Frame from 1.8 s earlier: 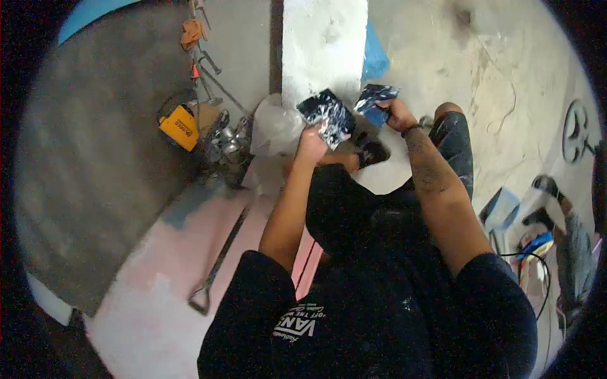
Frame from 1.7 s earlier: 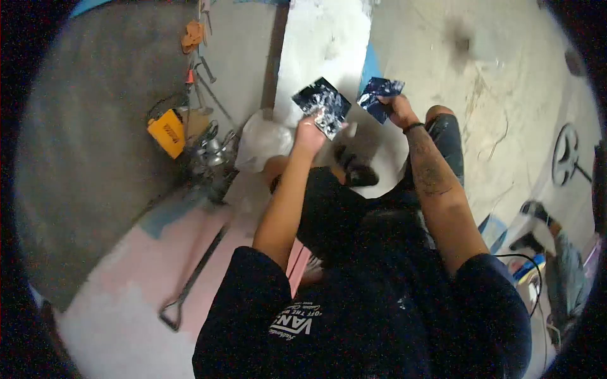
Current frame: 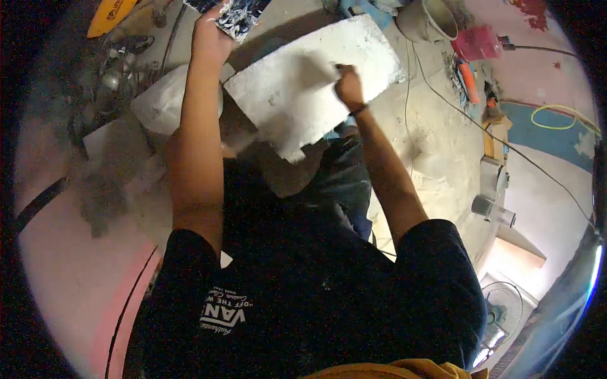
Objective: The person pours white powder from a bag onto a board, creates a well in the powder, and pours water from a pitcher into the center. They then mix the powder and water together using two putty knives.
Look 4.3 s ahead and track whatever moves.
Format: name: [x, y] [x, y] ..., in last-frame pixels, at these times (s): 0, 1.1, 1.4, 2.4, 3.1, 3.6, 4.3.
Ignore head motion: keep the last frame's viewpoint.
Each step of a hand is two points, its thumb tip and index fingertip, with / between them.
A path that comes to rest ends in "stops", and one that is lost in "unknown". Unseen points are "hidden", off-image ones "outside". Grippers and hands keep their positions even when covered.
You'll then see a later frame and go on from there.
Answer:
dark blue steel putty knife: [232, 13] [258, 11] [243, 15] [247, 14] [263, 19] [265, 22] [267, 26]
dark blue steel putty knife: [340, 68] [286, 75] [337, 33] [312, 60] [336, 44] [306, 102] [320, 76]
left hand: [224, 7]/outside [245, 9]/[257, 4] [234, 13]/[246, 5] [240, 10]/[249, 4] [254, 6]/[266, 4] [252, 7]/[266, 4] [257, 10]/[267, 7]
right hand: [335, 81]/[333, 71] [291, 80]/[292, 74] [327, 38]/[330, 38] [313, 68]/[306, 60] [336, 58]/[328, 49] [315, 105]/[304, 97] [324, 84]/[320, 77]

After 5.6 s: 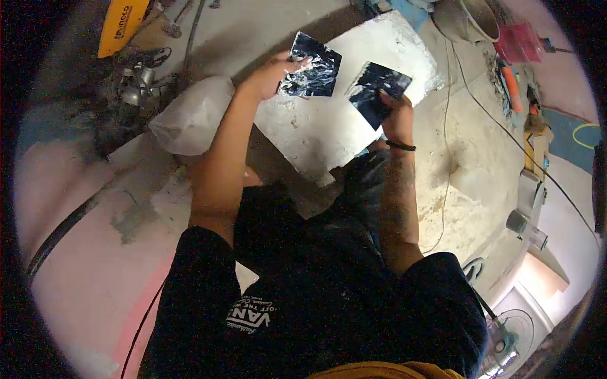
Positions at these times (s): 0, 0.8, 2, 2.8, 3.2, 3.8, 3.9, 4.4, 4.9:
dark blue steel putty knife: [311, 68] [312, 58] [260, 36] [260, 32] [263, 34] [260, 30] [259, 25] [256, 19] [249, 23]
dark blue steel putty knife: [377, 93] [392, 75] [279, 50] [275, 31] [269, 32] [292, 8] [273, 28] [268, 47] [316, 16]
left hand: [309, 68]/[313, 63] [299, 53]/[304, 48] [262, 39]/[261, 34] [259, 33]/[263, 35] [274, 46]/[277, 27] [268, 39]/[263, 12] [268, 37]/[261, 12] [257, 29]/[248, 6] [249, 34]/[240, 9]
right hand: [383, 94]/[381, 87] [392, 83]/[394, 66] [291, 61]/[283, 45] [279, 42]/[278, 23] [267, 49]/[269, 27] [287, 21]/[287, 5] [274, 33]/[271, 11] [281, 52]/[276, 36] [304, 35]/[307, 21]

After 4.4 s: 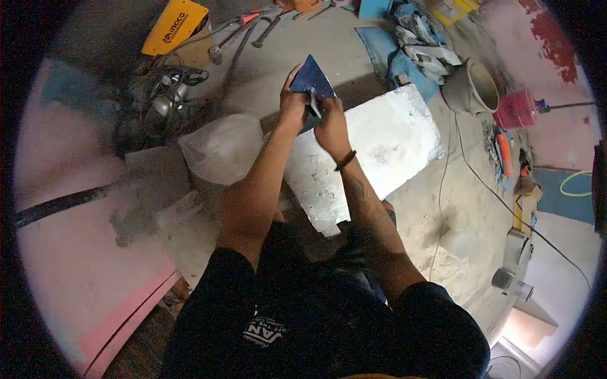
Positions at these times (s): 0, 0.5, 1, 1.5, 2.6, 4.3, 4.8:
dark blue steel putty knife: [311, 78] [305, 80] [307, 84] [304, 86] [313, 87] [300, 71] [304, 69]
dark blue steel putty knife: [315, 106] [354, 85] [338, 103] [369, 99] [322, 88] [313, 88] [307, 96]
left hand: [310, 87]/[306, 64] [302, 90]/[298, 64] [299, 92]/[295, 71] [295, 89]/[295, 87] [320, 102]/[325, 98] [310, 92]/[314, 87] [311, 89]/[314, 84]
right hand: [324, 113]/[324, 98] [342, 101]/[346, 89] [332, 110]/[336, 93] [373, 105]/[375, 92] [325, 111]/[323, 88] [316, 102]/[319, 83] [311, 108]/[315, 91]

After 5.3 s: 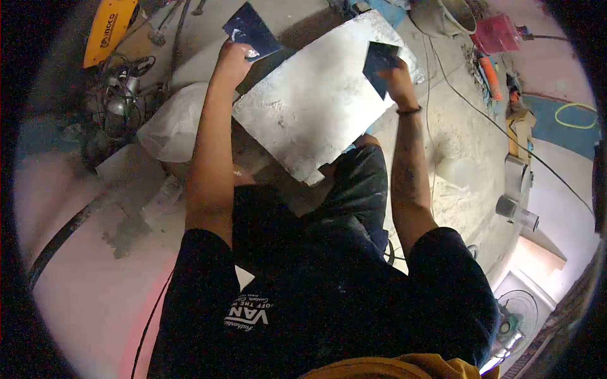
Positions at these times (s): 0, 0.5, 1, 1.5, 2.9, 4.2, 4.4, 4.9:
dark blue steel putty knife: [251, 32] [303, 130] [295, 128] stops
dark blue steel putty knife: [381, 65] [411, 114] [393, 159] stops
white plastic bag of powder: [174, 123] [174, 123] [188, 124] [182, 127] [174, 132] [144, 114] [158, 76] [242, 25]
left hand: [259, 57]/[254, 54] [294, 127]/[299, 119] [176, 146]/[184, 130] [198, 145]/[196, 146] [191, 155]/[184, 136] [111, 107]/[110, 104] [111, 87]/[113, 81] [208, 53]/[204, 51]
right hand: [383, 69]/[376, 61] [409, 120]/[405, 116] [384, 167]/[392, 165] [384, 95]/[382, 86] [187, 98]/[178, 83] [196, 4]/[201, 4] outside outside

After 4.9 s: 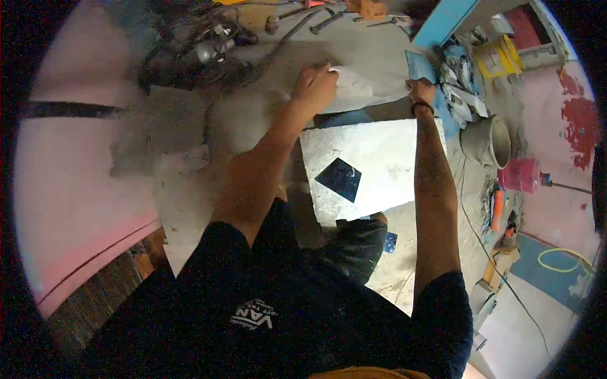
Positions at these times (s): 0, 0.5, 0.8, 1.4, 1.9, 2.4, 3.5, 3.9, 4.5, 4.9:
white plastic bag of powder: [365, 83] [356, 87] [343, 91] [337, 84] [347, 88] [345, 92] [350, 96] [352, 100] [338, 91] [338, 85]
left hand: [332, 85]/[329, 81] [323, 96]/[314, 89] [327, 105]/[321, 94] [332, 105]/[325, 98] [330, 82]/[322, 67] [334, 103]/[333, 98] [346, 101]/[348, 82] [339, 94]/[345, 80] [307, 85]/[294, 64] [309, 77]/[298, 57]
right hand: [408, 79]/[412, 79] [337, 85]/[342, 86] [343, 86]/[347, 88] [324, 88]/[325, 88] [328, 96]/[329, 92] [338, 101]/[340, 93] [400, 135]/[387, 133] [405, 156]/[405, 156] [361, 103]/[364, 99] [323, 85]/[326, 83]

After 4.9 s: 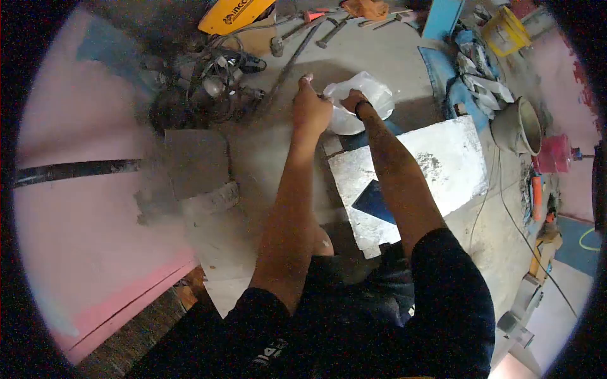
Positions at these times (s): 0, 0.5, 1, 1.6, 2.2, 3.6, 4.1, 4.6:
white plastic bag of powder: [359, 101] [358, 100] [357, 102] [349, 107] [361, 112] stops
left hand: [326, 98]/[309, 77] [331, 98]/[313, 75] [326, 96]/[313, 78] [321, 86]/[309, 72] [328, 88]/[312, 76] [332, 103]/[322, 82] [331, 96]/[323, 74] [333, 95]/[325, 74]
right hand: [342, 101]/[345, 98] [337, 109]/[335, 99] [344, 112]/[344, 97] [377, 94]/[366, 95] [441, 162]/[441, 161] [343, 111]/[344, 104] [352, 111]/[354, 100] [359, 111]/[359, 97]

